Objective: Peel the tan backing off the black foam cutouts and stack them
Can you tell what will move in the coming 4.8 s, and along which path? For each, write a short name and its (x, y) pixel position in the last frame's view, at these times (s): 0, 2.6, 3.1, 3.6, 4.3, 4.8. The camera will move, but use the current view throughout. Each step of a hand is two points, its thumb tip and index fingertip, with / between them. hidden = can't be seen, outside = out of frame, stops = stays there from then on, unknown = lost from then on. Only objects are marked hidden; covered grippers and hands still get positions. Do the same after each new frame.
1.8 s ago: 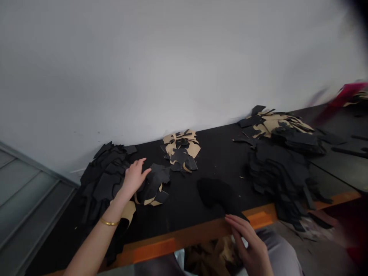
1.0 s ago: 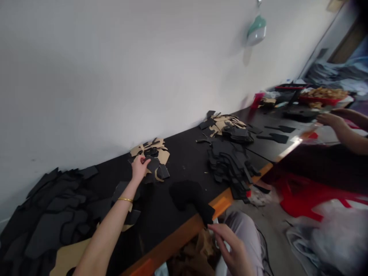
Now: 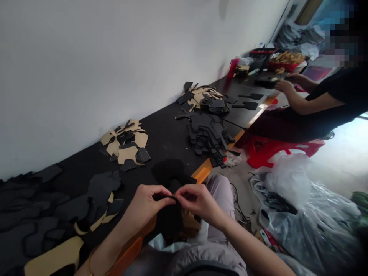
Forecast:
black foam cutout: (170, 216) hidden (160, 166) (165, 168) stops
right hand: (176, 197)/(174, 201) (181, 183)/(177, 179) (192, 191)/(189, 191) (189, 183)/(194, 183) stops

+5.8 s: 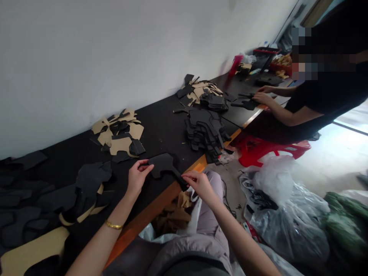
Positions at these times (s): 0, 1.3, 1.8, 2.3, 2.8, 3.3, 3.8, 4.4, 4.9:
black foam cutout: (163, 163) (162, 163) (159, 166) (159, 167) (159, 167) (159, 167) (162, 166) (200, 125) (203, 120)
curved black fabric piece: hidden hidden hidden hidden hidden hidden (166, 168) (201, 129) hidden
left hand: (153, 165)/(148, 161) (154, 165)/(149, 162) (150, 162)/(150, 162) (137, 158)/(138, 158) (164, 169)/(159, 155) (128, 151)/(125, 154) (95, 161)/(98, 164) (105, 158)/(109, 154) (121, 144)/(121, 137)
right hand: (183, 177)/(180, 177) (158, 181)/(157, 165) (159, 184)/(156, 165) unknown

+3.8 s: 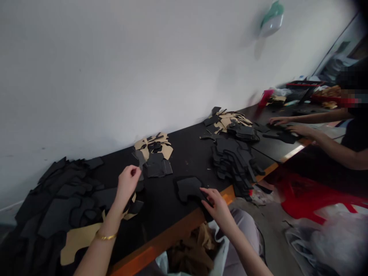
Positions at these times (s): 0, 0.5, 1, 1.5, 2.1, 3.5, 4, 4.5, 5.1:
black foam cutout: (189, 187) (229, 153) (230, 149) stops
black foam cutout: (155, 163) (155, 163) (155, 163) (157, 160) (170, 190) hidden (177, 183) (182, 174) (186, 180)
curved black fabric piece: (192, 189) (229, 157) hidden hidden hidden hidden hidden hidden hidden
left hand: (138, 170)/(139, 174) (145, 169)/(147, 167) (154, 160)/(155, 154) (155, 160)/(155, 152) (168, 173)/(169, 169) unknown
right hand: (204, 200)/(200, 190) (236, 164)/(238, 156) (231, 202)/(224, 194) (226, 204)/(218, 198) (220, 199)/(213, 194) (257, 206)/(252, 207) (205, 238)/(199, 227) (212, 210)/(218, 197) (215, 208)/(209, 208)

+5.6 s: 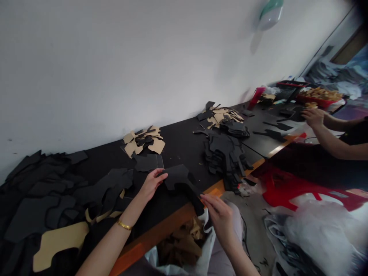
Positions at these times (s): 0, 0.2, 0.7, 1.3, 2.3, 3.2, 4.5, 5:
right hand: (206, 200)/(201, 198) (203, 203)/(198, 201) (202, 204)/(198, 202) (202, 204)/(197, 200) (201, 203)/(196, 200) (192, 191)/(187, 183) (175, 197)/(175, 179) (174, 198)/(170, 182)

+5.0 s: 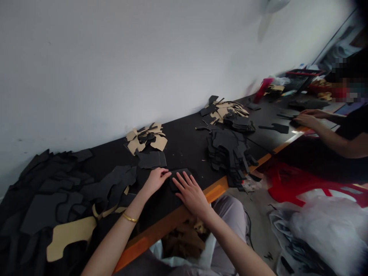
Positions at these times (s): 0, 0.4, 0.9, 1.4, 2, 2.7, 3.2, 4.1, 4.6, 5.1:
black foam cutout: (179, 179) (178, 179) (176, 180) (176, 180) (190, 189) (222, 140) stops
black foam cutout: (150, 159) (150, 159) (150, 159) (150, 159) (150, 159) (154, 160) (144, 161) (145, 168) (121, 164) (122, 179)
curved black fabric piece: hidden hidden hidden hidden (192, 189) (226, 143) hidden hidden hidden hidden
left hand: (170, 173)/(169, 172) (175, 174)/(173, 173) (172, 177)/(167, 161) (172, 171)/(172, 168) (179, 177)/(181, 170) (151, 159)/(150, 152) (139, 150)/(135, 145) (160, 164)/(157, 157) (120, 157)/(117, 155) (119, 176)/(116, 171)
right hand: (176, 194)/(172, 179) (177, 193)/(173, 178) (187, 181)/(178, 170) (185, 185)/(173, 176) (199, 175)/(193, 173) (225, 148)/(232, 133) (199, 182)/(197, 172) (203, 184)/(197, 181) stops

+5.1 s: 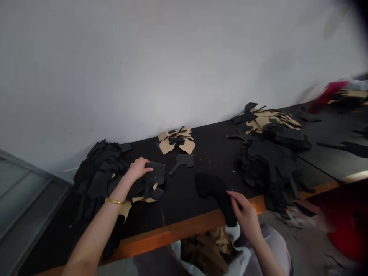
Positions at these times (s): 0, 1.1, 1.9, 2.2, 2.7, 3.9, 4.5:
black foam cutout: (154, 172) (153, 180) (211, 218) (228, 225) (231, 228) (180, 175) (215, 181)
left hand: (151, 169)/(150, 164) (132, 194)/(137, 193) (202, 207)/(196, 197) (226, 219)/(222, 210) (234, 227)/(231, 220) (181, 174)/(172, 168) (206, 179)/(199, 171)
right hand: (232, 198)/(226, 193) (168, 196)/(156, 189) (221, 221)/(219, 224) (242, 221)/(233, 219) (239, 224)/(235, 228) (226, 240)/(218, 240) (241, 225)/(232, 217)

